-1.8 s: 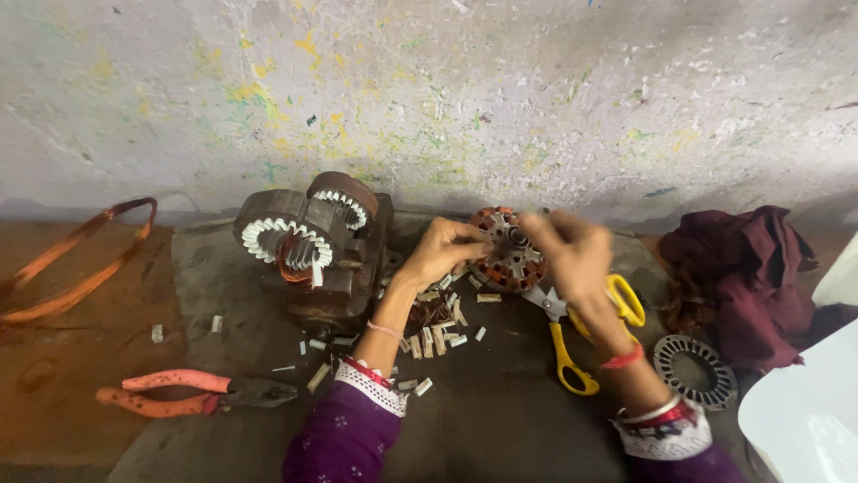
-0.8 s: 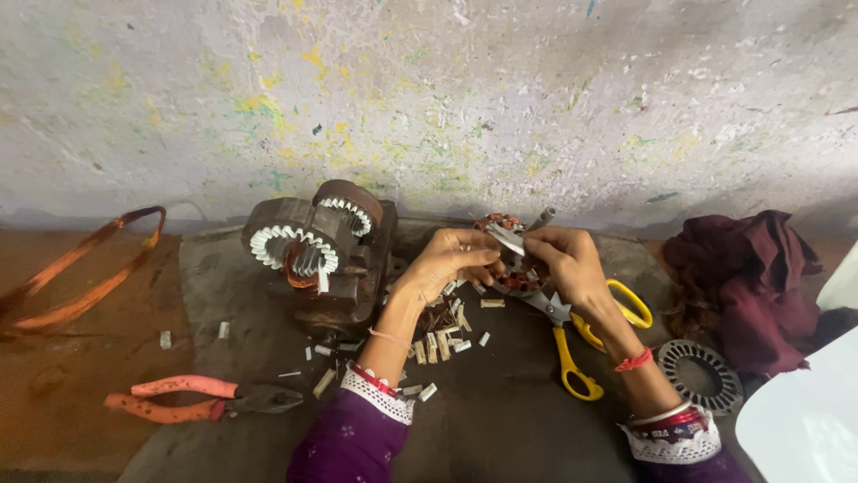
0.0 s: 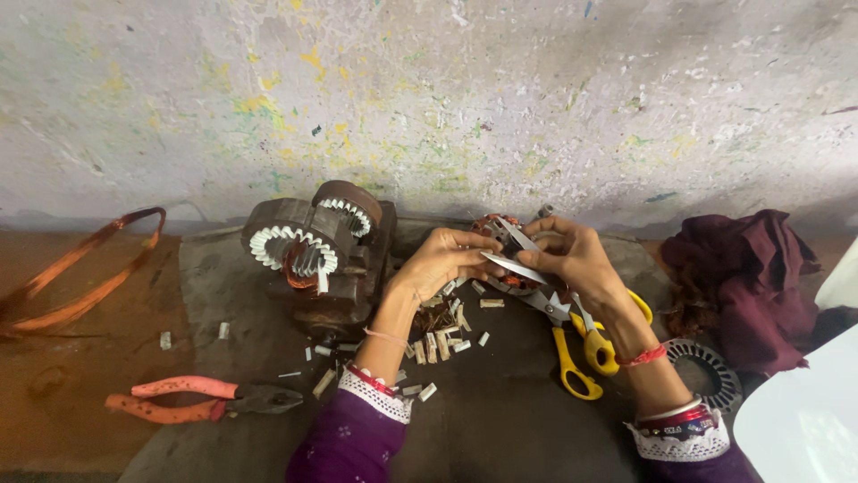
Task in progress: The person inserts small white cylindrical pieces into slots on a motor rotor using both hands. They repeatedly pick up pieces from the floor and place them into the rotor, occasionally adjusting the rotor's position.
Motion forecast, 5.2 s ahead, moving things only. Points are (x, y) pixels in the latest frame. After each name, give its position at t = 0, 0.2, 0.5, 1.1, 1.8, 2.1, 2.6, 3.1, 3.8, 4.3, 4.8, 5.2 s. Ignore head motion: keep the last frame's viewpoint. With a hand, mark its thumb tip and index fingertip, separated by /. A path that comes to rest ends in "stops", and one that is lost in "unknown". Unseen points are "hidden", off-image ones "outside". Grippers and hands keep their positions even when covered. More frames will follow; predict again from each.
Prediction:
yellow-handled scissors: (563, 291) (560, 292) (561, 294) (564, 295) (573, 290) (562, 293) (561, 293) (628, 288) (559, 291) (562, 299) (592, 287) (566, 293)
left hand: (485, 255)/(497, 246) (496, 254)/(502, 254) (499, 263)/(507, 262) (499, 262)/(505, 259) (490, 252)/(496, 252) (491, 257)/(498, 257) (493, 260)/(503, 257) (490, 257)/(496, 255) (490, 252)/(498, 252) (492, 256)/(498, 257) (489, 249)/(492, 250) (492, 256)/(498, 257)
right hand: (523, 260)/(527, 237) (513, 261)/(516, 241) (497, 263)/(505, 249) (510, 250)/(512, 241) (522, 239)/(527, 232) (493, 254)/(510, 245) (492, 250)/(498, 247) (596, 197)/(588, 202) (486, 251)/(510, 255) (495, 253)/(509, 263) (545, 221)/(549, 242) (494, 253)/(517, 262)

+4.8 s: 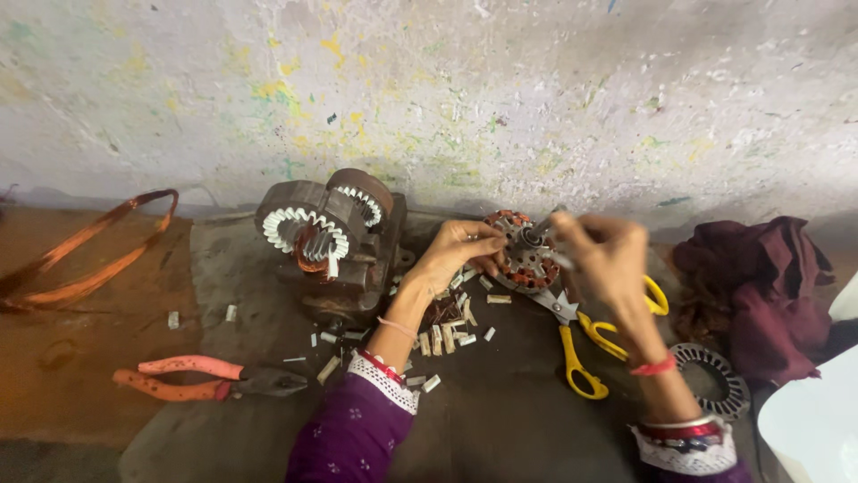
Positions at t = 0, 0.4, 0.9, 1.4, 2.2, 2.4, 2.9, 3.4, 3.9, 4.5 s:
yellow-handled scissors: (606, 284) (579, 291) (581, 292) (597, 288) (583, 287) (579, 290) (580, 293) (657, 294) (579, 288) (584, 288)
right hand: (560, 216)/(563, 238) (507, 247)/(530, 257) (511, 244)/(528, 263) (535, 226)/(544, 257) (519, 234)/(540, 258) (505, 246)/(533, 262) (508, 245)/(524, 263) (644, 191)/(625, 233) (509, 239)/(529, 253) (522, 232)/(538, 256)

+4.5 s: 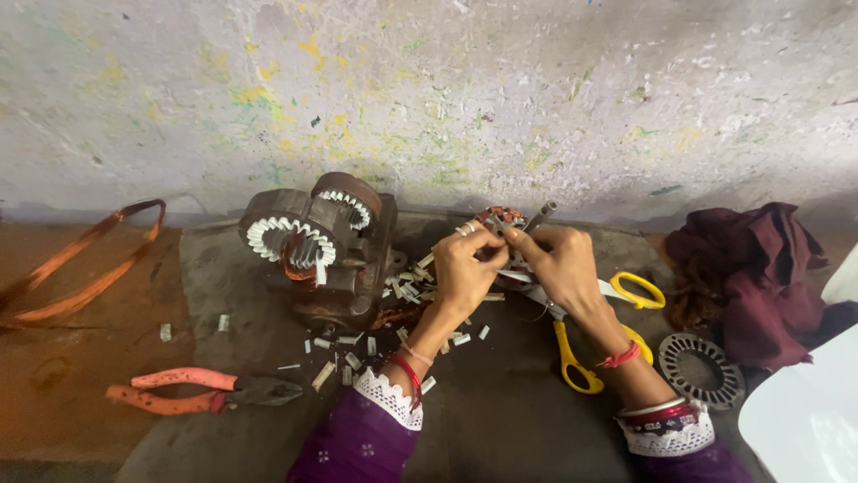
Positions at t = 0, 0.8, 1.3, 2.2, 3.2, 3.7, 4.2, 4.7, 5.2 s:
yellow-handled scissors: (576, 284) (599, 281) (589, 281) (575, 285) (569, 286) (571, 286) (574, 287) (589, 284) (573, 288)
left hand: (505, 245)/(498, 242) (501, 243)/(498, 240) (488, 230)/(491, 226) (496, 244)/(503, 236) stops
right hand: (513, 231)/(530, 254) (552, 205)/(556, 239) (536, 223)/(543, 251) (508, 238)/(521, 250) (496, 244)/(518, 252) (504, 245)/(521, 255) (508, 243)/(522, 249) (534, 226)/(534, 239) (500, 247)/(527, 258)

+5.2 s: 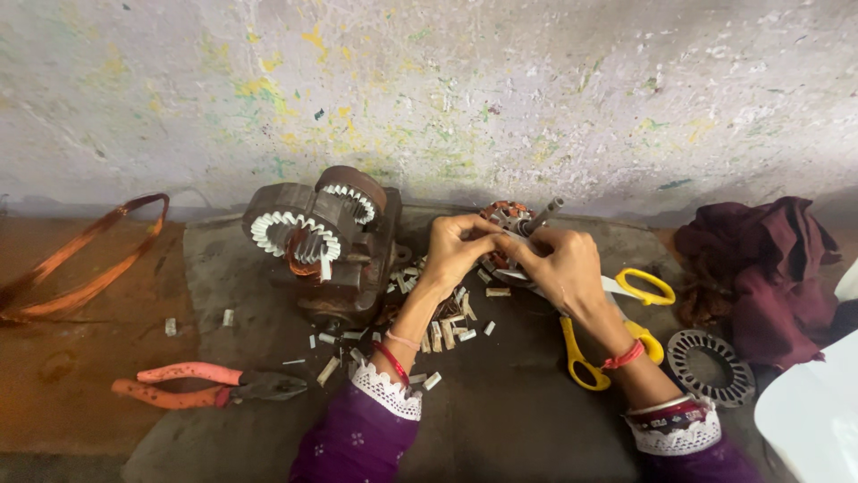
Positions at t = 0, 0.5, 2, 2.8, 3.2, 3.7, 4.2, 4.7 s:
yellow-handled scissors: (582, 283) (599, 279) (589, 280) (604, 276) (598, 278) (595, 274) (594, 273) (586, 280)
left hand: (500, 239)/(502, 233) (502, 240)/(504, 234) (509, 250)/(510, 243) (482, 211)/(481, 202) (466, 248)/(495, 230) (509, 263)/(492, 251) (516, 246)/(515, 236) (509, 245)/(508, 233)
right hand: (507, 241)/(534, 253) (539, 220)/(545, 240) (529, 229)/(533, 243) (538, 219)/(556, 246) (545, 229)/(545, 214) (539, 228)/(546, 240) (541, 233)/(541, 239) (516, 243)/(534, 241)

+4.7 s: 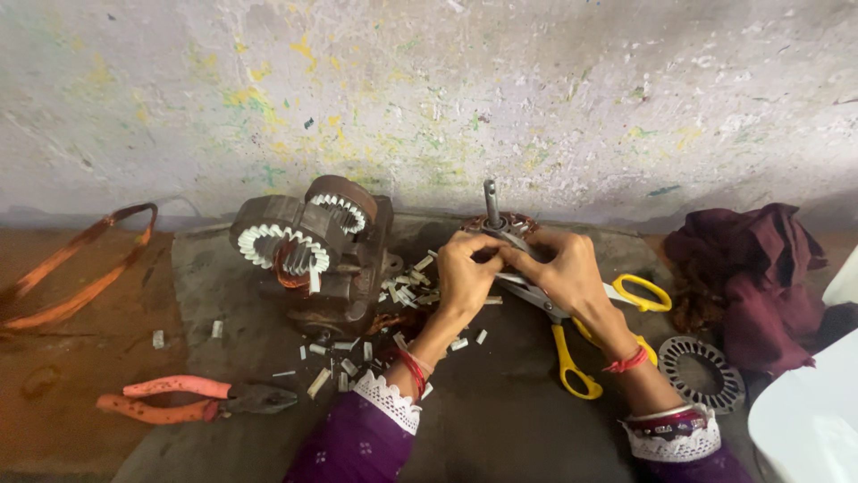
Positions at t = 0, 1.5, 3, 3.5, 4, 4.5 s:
yellow-handled scissors: (578, 288) (585, 290) (580, 292) (609, 280) (588, 283) (582, 288)
right hand: (509, 252)/(527, 250) (517, 244)/(521, 245) (506, 241)/(518, 250) (558, 213)/(572, 239) (521, 232)/(542, 248) (520, 234)/(525, 249)

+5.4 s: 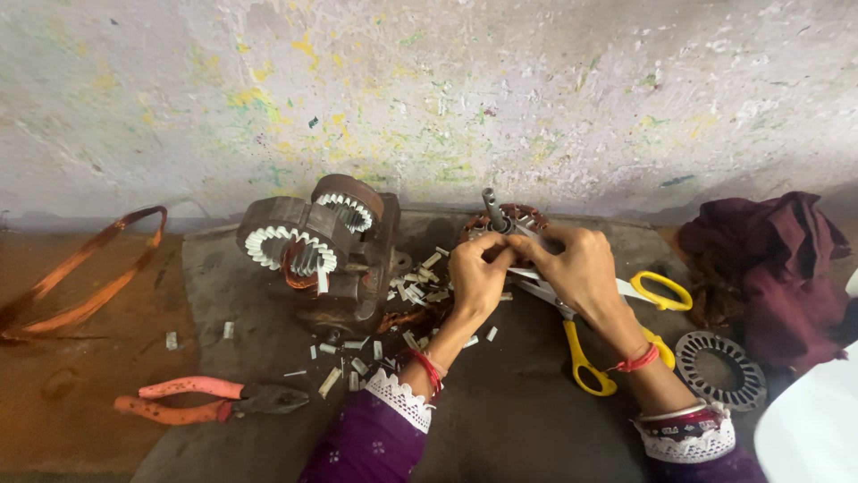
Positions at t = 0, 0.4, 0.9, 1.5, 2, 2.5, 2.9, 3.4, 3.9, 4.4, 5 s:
yellow-handled scissors: (594, 286) (594, 286) (596, 288) (617, 283) (629, 279) (593, 287) (592, 287) (665, 278) (587, 288) stops
left hand: (514, 246)/(518, 242) (515, 252)/(515, 239) (520, 249)/(518, 241) (522, 251)/(520, 244) (514, 242)/(515, 235) (513, 247)/(515, 236) (516, 249)/(514, 240) (501, 238)/(502, 234) (514, 251)/(515, 240) (516, 246)/(513, 236) (508, 239)/(518, 243)
right hand: (515, 241)/(536, 243) (513, 241)/(542, 251) (520, 238)/(537, 252) (563, 211)/(572, 246) (579, 194)/(584, 231) (517, 240)/(528, 245) (521, 235)/(530, 248) (641, 174)/(631, 223) (518, 240)/(529, 245) (522, 239)/(532, 245) (512, 252)/(530, 246)

